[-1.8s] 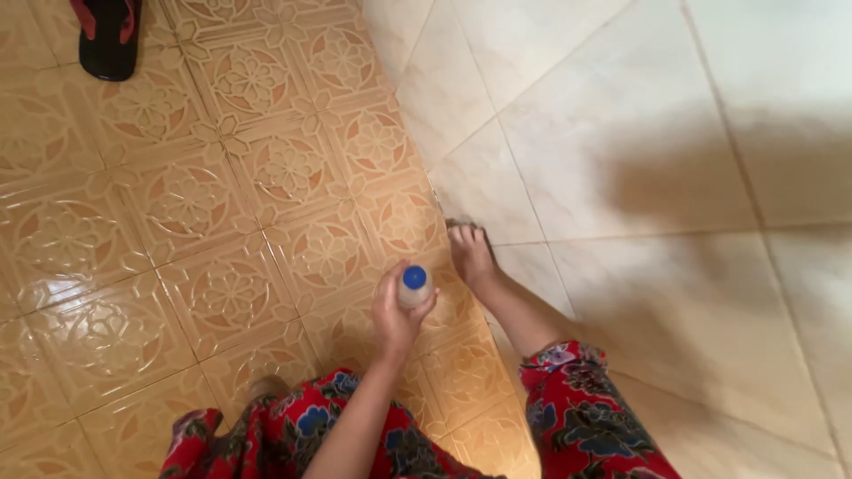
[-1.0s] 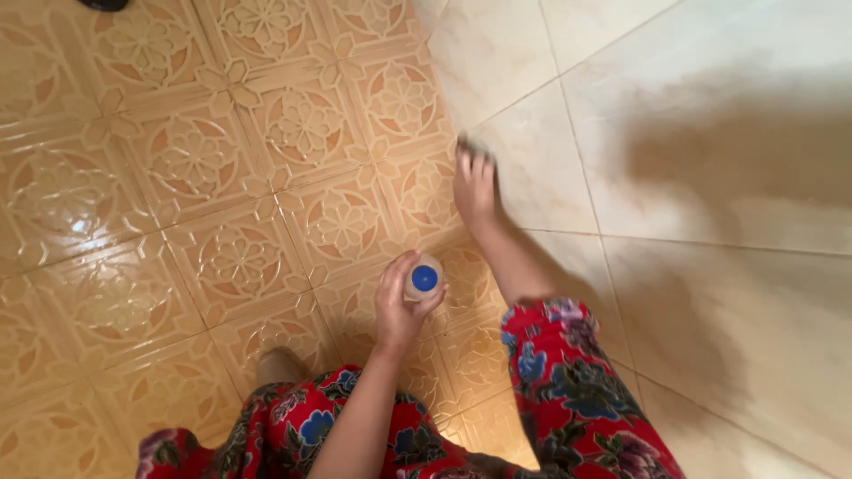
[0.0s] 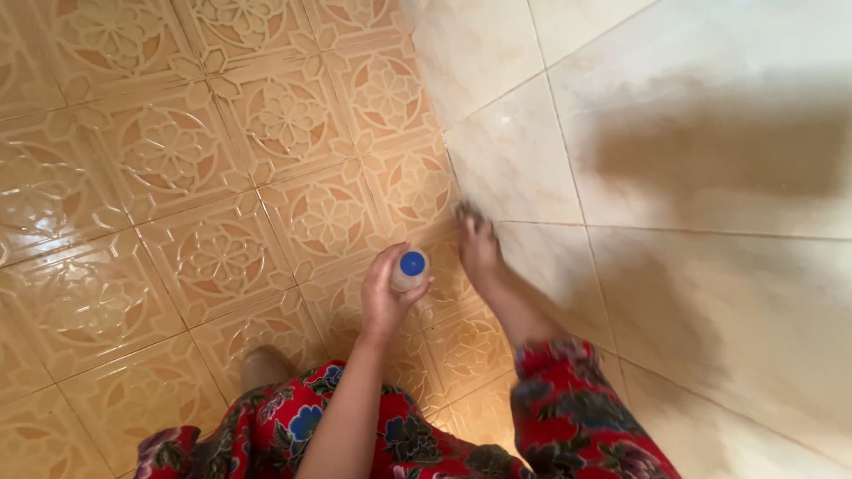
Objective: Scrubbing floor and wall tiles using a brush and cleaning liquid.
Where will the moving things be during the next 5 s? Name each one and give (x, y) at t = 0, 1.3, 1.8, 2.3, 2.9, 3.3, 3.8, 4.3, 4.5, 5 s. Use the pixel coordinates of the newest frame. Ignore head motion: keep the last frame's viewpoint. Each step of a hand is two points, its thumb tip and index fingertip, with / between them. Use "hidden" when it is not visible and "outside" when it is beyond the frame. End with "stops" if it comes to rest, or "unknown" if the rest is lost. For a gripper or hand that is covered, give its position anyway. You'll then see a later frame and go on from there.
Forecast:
clear plastic bottle with blue cap: (409, 271) (455, 282) (441, 269) (445, 263) (441, 264) (445, 263) (443, 258) (457, 259) (454, 255) (470, 255)
dark scrub brush: (467, 217) (471, 196) (559, 189) (680, 221) (593, 239) (590, 227) (551, 215) (576, 244) (814, 214) (660, 224)
left hand: (432, 278)/(407, 245) (468, 290)/(456, 254) (456, 281)/(445, 242) (463, 276)/(448, 237) (461, 275)/(445, 237) (463, 278)/(448, 240) (461, 273)/(443, 234) (473, 275)/(460, 237) (471, 271)/(456, 234) (484, 268)/(472, 230)
right hand: (472, 239)/(467, 216) (477, 211)/(470, 187) (563, 208)/(563, 178) (656, 242)/(697, 232) (582, 269)/(595, 232) (625, 246)/(650, 220) (580, 240)/(573, 204) (570, 275)/(571, 239) (762, 240)/(842, 210) (665, 245)/(675, 213)

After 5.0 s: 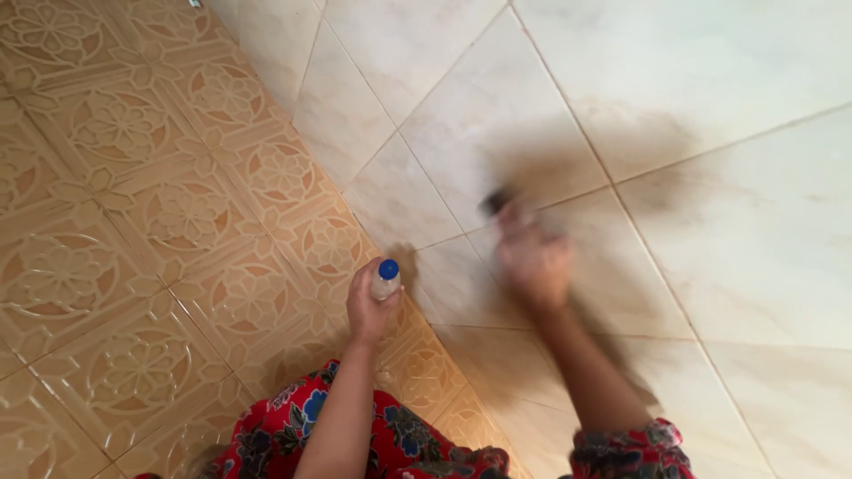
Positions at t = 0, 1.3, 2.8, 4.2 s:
clear plastic bottle with blue cap: (385, 281) (359, 281) (360, 277) (346, 286)
dark scrub brush: (502, 209) (427, 31) (440, 312) (417, 238)
left hand: (401, 288)/(380, 259) (374, 284)/(345, 261) (376, 278)/(349, 255) (361, 285)/(332, 264)
right hand: (510, 222)/(509, 199) (431, 78)/(417, 34) (441, 329)/(430, 308) (429, 266)/(413, 240)

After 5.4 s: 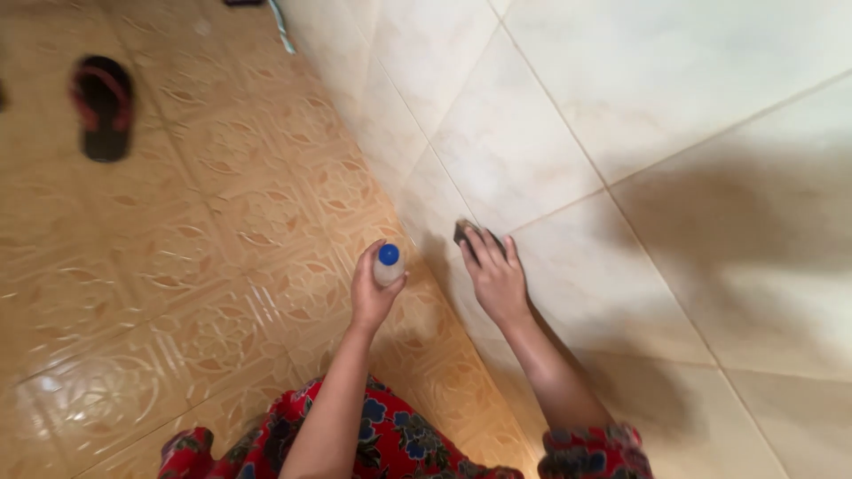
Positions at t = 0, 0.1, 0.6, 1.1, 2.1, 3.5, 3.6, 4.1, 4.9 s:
clear plastic bottle with blue cap: (387, 266) (389, 252) (355, 185) (293, 141) (283, 124) (279, 152) (282, 157) (279, 154) (277, 151)
dark scrub brush: (469, 237) (480, 233) (497, 181) (472, 159) outside (350, 110) (364, 164) (369, 171) (374, 113)
left hand: (404, 272)/(379, 240) (407, 261)/(384, 224) (379, 190)/(342, 147) (312, 87)/(311, 101) (306, 142)/(275, 100) (299, 166)/(274, 132) stops
right hand: (480, 262)/(465, 238) (486, 261)/(471, 237) (496, 206)/(481, 181) (473, 180)/(456, 160) outside (358, 121)/(352, 101) (363, 161)/(359, 142) (370, 188)/(371, 175) (385, 133)/(383, 112)

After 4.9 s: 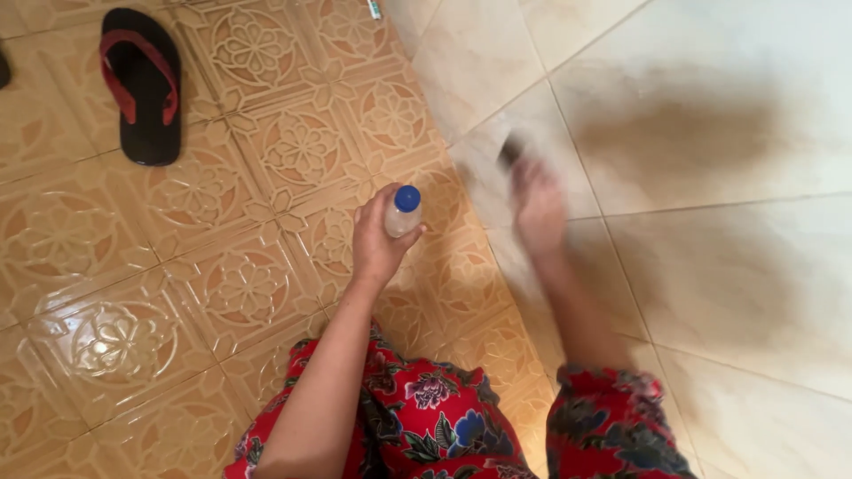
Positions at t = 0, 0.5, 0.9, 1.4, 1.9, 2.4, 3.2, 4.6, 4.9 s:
clear plastic bottle with blue cap: (402, 214) (400, 230) (426, 232) (418, 229) (373, 214) (372, 212) (395, 200) (409, 28) outside
dark scrub brush: (514, 156) (535, 189) (549, 192) (528, 197) (481, 240) (485, 240) (640, 31) outside outside
left hand: (424, 230)/(399, 187) (419, 246)/(400, 201) (444, 251)/(427, 204) (437, 248)/(417, 203) (402, 222)/(364, 189) (398, 223)/(368, 187) (416, 217)/(391, 172) (432, 55)/outside (397, 27)/outside
right hand: (523, 183)/(530, 160) (545, 208)/(548, 188) (554, 230)/(549, 205) (535, 228)/(527, 201) (479, 260)/(476, 239) (480, 261)/(478, 239) (604, 71)/(608, 39) (529, 13)/outside outside

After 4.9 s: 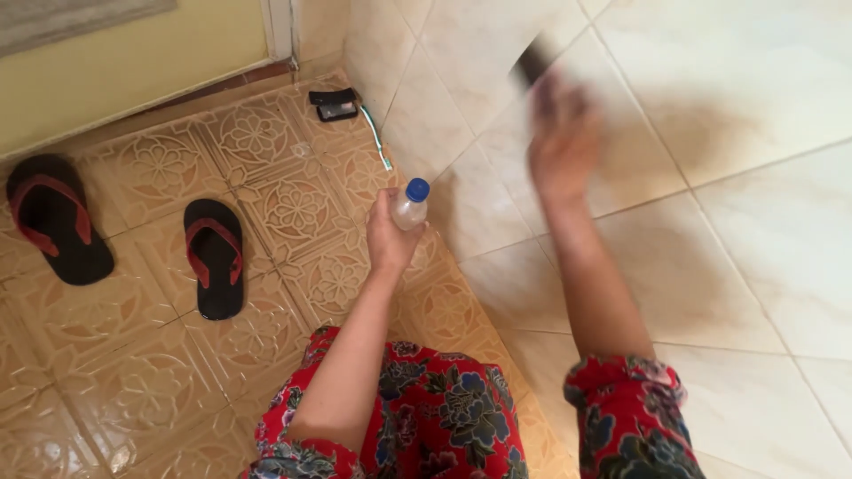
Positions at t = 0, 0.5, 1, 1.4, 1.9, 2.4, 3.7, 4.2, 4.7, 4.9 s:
clear plastic bottle with blue cap: (409, 209) (355, 186) (439, 155) (395, 185) (376, 191) (361, 191) (346, 203) (338, 205) stops
dark scrub brush: (538, 69) (469, 208) (472, 198) outside (429, 0) (412, 138) (439, 133) (436, 129) (431, 180) (440, 246)
left hand: (426, 224)/(398, 194) (375, 180)/(340, 157) (490, 117)/(453, 99) (419, 197)/(387, 163) (396, 202)/(364, 172) (380, 202)/(348, 174) (363, 215)/(332, 185) (355, 217)/(323, 186) stops
right hand: (546, 109)/(545, 82) (473, 225)/(467, 212) (478, 215)/(471, 205) (543, 3)/outside (433, 20)/outside (418, 140)/(416, 128) (440, 159)/(435, 139) (439, 148)/(435, 134) (443, 206)/(431, 189) (447, 257)/(437, 240)

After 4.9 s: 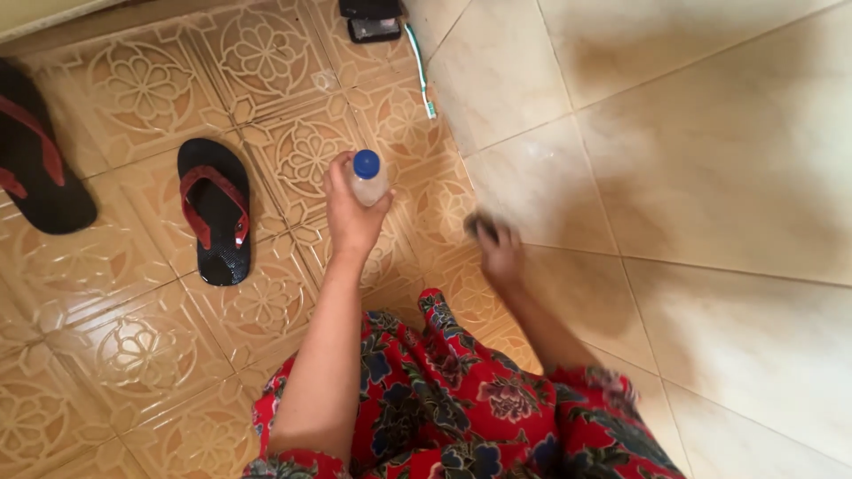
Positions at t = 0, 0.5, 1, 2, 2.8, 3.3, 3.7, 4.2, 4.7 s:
clear plastic bottle with blue cap: (367, 180) (358, 180) (339, 175) (345, 176) (302, 185) (264, 200) (218, 212) (177, 243) (290, 272)
dark scrub brush: (482, 229) (416, 160) (385, 202) (384, 180) (361, 194) (329, 214) (321, 146) (277, 208) (372, 193)
left hand: (390, 194)/(349, 154) (382, 191)/(344, 154) (366, 181)/(322, 148) (368, 184)/(323, 155) (330, 186)/(272, 171) (294, 210)/(234, 185) (255, 223)/(188, 195) (214, 243)/(131, 216) (273, 215)/(277, 238)
right hand: (489, 243)/(480, 221) (418, 166)/(420, 157) (402, 193)/(398, 177) (380, 179)/(377, 166) (368, 201)/(365, 187) (331, 211)/(320, 199) (317, 168)/(317, 142) (256, 226)/(258, 205) (374, 216)/(364, 192)

